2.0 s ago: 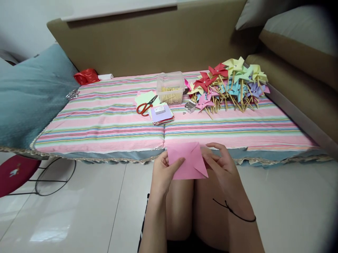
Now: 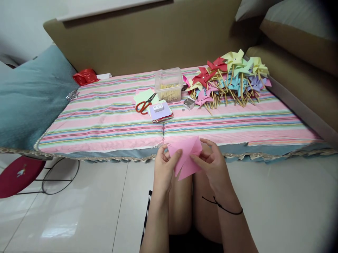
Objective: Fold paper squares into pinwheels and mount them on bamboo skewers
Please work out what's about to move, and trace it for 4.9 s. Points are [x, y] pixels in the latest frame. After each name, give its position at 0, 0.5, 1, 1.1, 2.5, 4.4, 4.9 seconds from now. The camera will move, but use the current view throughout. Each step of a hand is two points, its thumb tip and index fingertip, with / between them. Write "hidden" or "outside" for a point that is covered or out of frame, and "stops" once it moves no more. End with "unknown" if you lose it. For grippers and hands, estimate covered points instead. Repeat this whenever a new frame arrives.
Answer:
pink paper square / pinwheel: [185, 155] [188, 171] [193, 175] [194, 175] [192, 178] [189, 169] [189, 163]
left hand: [182, 149]/[175, 147] [183, 162]/[181, 156] [195, 170]/[190, 168] [195, 172]/[190, 167] [195, 177]/[185, 167] [193, 163]/[182, 162] [185, 156]/[175, 149]
right hand: [191, 154]/[199, 140] [190, 168]/[191, 152] stops

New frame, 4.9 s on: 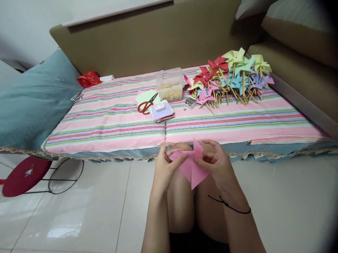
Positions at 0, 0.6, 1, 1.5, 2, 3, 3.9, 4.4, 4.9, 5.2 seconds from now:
pink paper square / pinwheel: [191, 160] [190, 158] [191, 156] [192, 156] [192, 155] [197, 153] [195, 155] [194, 155] stops
left hand: [187, 154]/[177, 147] [191, 152]/[174, 143] [191, 151]/[174, 144] [193, 152]/[176, 143] [190, 152]/[175, 143] [192, 153]/[182, 145] [196, 155]/[182, 148] [194, 154]/[180, 148] [192, 152]/[177, 148] [192, 155]/[176, 148]
right hand: [195, 155]/[204, 142] [194, 155]/[205, 141] [194, 155]/[204, 140] [195, 154]/[207, 141] [195, 153]/[207, 139] [201, 149]/[214, 140] [196, 154]/[211, 138] [196, 153]/[208, 139] [194, 153]/[206, 138] [194, 155]/[205, 140]

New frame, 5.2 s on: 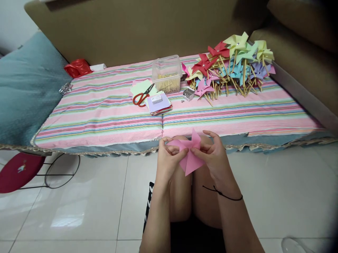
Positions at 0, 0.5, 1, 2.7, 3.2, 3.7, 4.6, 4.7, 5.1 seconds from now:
pink paper square / pinwheel: [190, 150] [175, 144] [180, 142] [195, 150] [191, 153] [188, 150] [164, 141] [163, 138] [162, 137]
left hand: [189, 148]/[173, 142] [171, 141]/[155, 143] [178, 142]/[160, 144] [186, 150]/[172, 139] [191, 154]/[175, 144] [188, 150]/[169, 143] [161, 137]/[148, 140] [160, 135]/[147, 139] [159, 133]/[148, 138]
right hand: [192, 148]/[203, 133] [196, 152]/[191, 140] [185, 147]/[186, 148] [194, 152]/[204, 133] unknown

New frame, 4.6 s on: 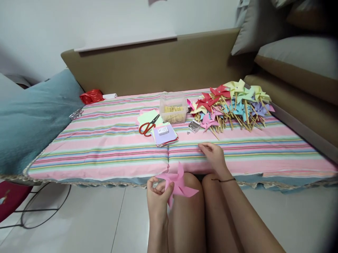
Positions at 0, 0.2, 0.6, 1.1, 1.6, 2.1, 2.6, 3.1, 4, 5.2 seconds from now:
pink paper square / pinwheel: [176, 185] [174, 180] [172, 176] [175, 180] [191, 188] [197, 193] [200, 200] [201, 200] [207, 202] [209, 207]
small metal thumbtack: hidden hidden [188, 132] [191, 143] [195, 163] [204, 209] [207, 214] [208, 212] hidden hidden
left hand: [174, 181]/[157, 181] [171, 176]/[156, 178] [169, 171]/[157, 175] [172, 175]/[158, 177] [187, 186]/[166, 185] [196, 198]/[170, 195] [204, 206]/[175, 197] [204, 206]/[176, 197] [204, 206]/[176, 196] [207, 209]/[178, 194]
right hand: [200, 145]/[198, 147] [193, 136]/[190, 136] [189, 134]/[186, 136] [197, 140]/[198, 143] [221, 181]/[220, 182] [205, 204]/[206, 210] [209, 208]/[210, 215] [210, 208]/[211, 213] [208, 214]/[223, 195] [213, 210]/[228, 175]

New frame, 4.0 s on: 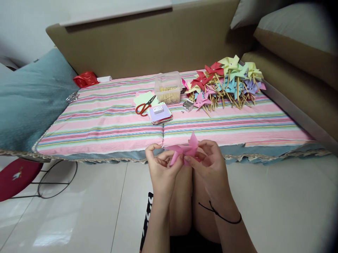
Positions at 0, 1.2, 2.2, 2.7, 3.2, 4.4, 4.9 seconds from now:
left hand: [183, 154]/[161, 149] [185, 157]/[164, 149] [184, 153]/[169, 146] [186, 157]/[169, 146] [181, 152]/[165, 143] unknown
right hand: [184, 158]/[198, 146] [189, 155]/[205, 134] [190, 155]/[206, 133] [192, 154]/[202, 135] [183, 152]/[195, 133] [156, 89]/[159, 88] [157, 80]/[159, 81]

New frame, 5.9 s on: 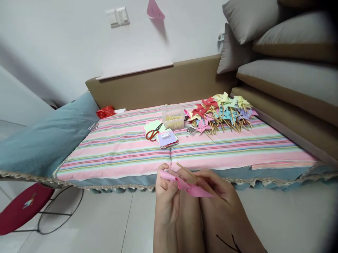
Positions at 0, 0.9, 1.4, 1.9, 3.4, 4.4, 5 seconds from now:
pink paper square / pinwheel: [182, 185] [177, 197] [178, 195] [178, 195] [179, 192] [177, 197] [173, 208]
bamboo skewer: [191, 174] [193, 188] [194, 187] [194, 187] [196, 186] [196, 191] [194, 195]
left hand: [178, 180]/[167, 167] [171, 184]/[164, 175] [172, 186]/[165, 175] [172, 186]/[163, 176] [174, 185]/[164, 174] [165, 184]/[162, 176] [158, 184]/[160, 180]
right hand: [198, 181]/[191, 177] [199, 191]/[193, 191] [200, 191]/[194, 189] [201, 192]/[192, 189] [202, 189]/[193, 188] [203, 194]/[194, 191] [201, 199]/[191, 194]

